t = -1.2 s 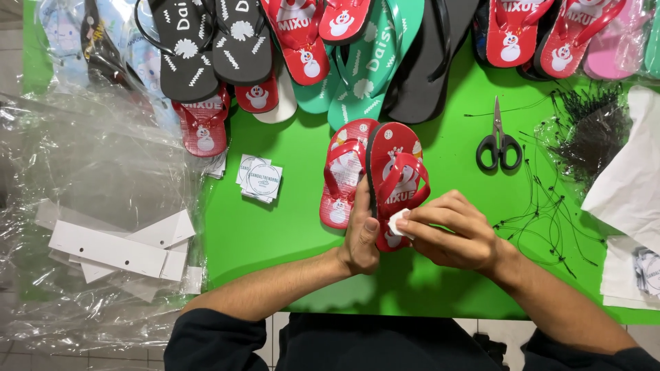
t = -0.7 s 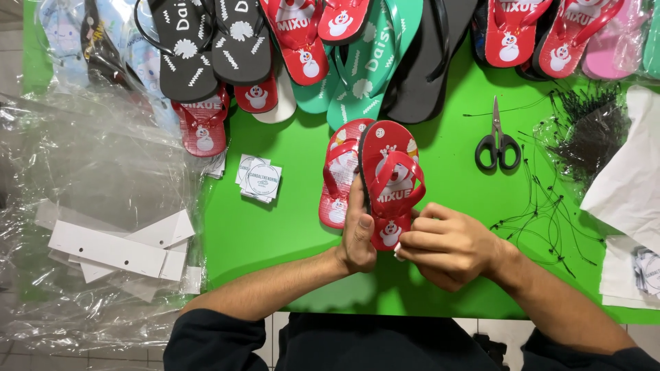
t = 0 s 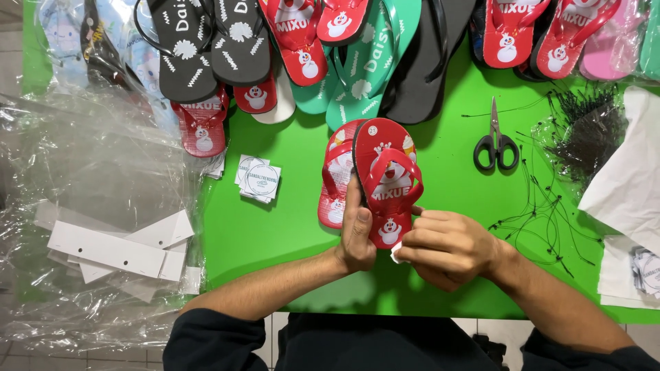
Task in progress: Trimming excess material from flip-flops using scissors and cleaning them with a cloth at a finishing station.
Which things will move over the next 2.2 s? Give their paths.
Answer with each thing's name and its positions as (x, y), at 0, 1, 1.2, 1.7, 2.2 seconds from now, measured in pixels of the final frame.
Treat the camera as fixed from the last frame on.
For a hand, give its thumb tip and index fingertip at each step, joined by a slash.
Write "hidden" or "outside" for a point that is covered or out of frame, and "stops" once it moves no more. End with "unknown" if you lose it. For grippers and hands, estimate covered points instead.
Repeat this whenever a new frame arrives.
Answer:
small white cloth wad: (397, 253) (385, 238) (396, 246) (396, 222) (406, 227)
left hand: (363, 204)/(370, 157) (366, 203)/(368, 154) (362, 205)/(379, 161) (376, 206)/(391, 161) (369, 206)/(375, 163)
right hand: (409, 252)/(397, 253) (402, 247)/(389, 246) (412, 251)/(398, 251) (407, 231)/(395, 232) (419, 231)/(404, 235)

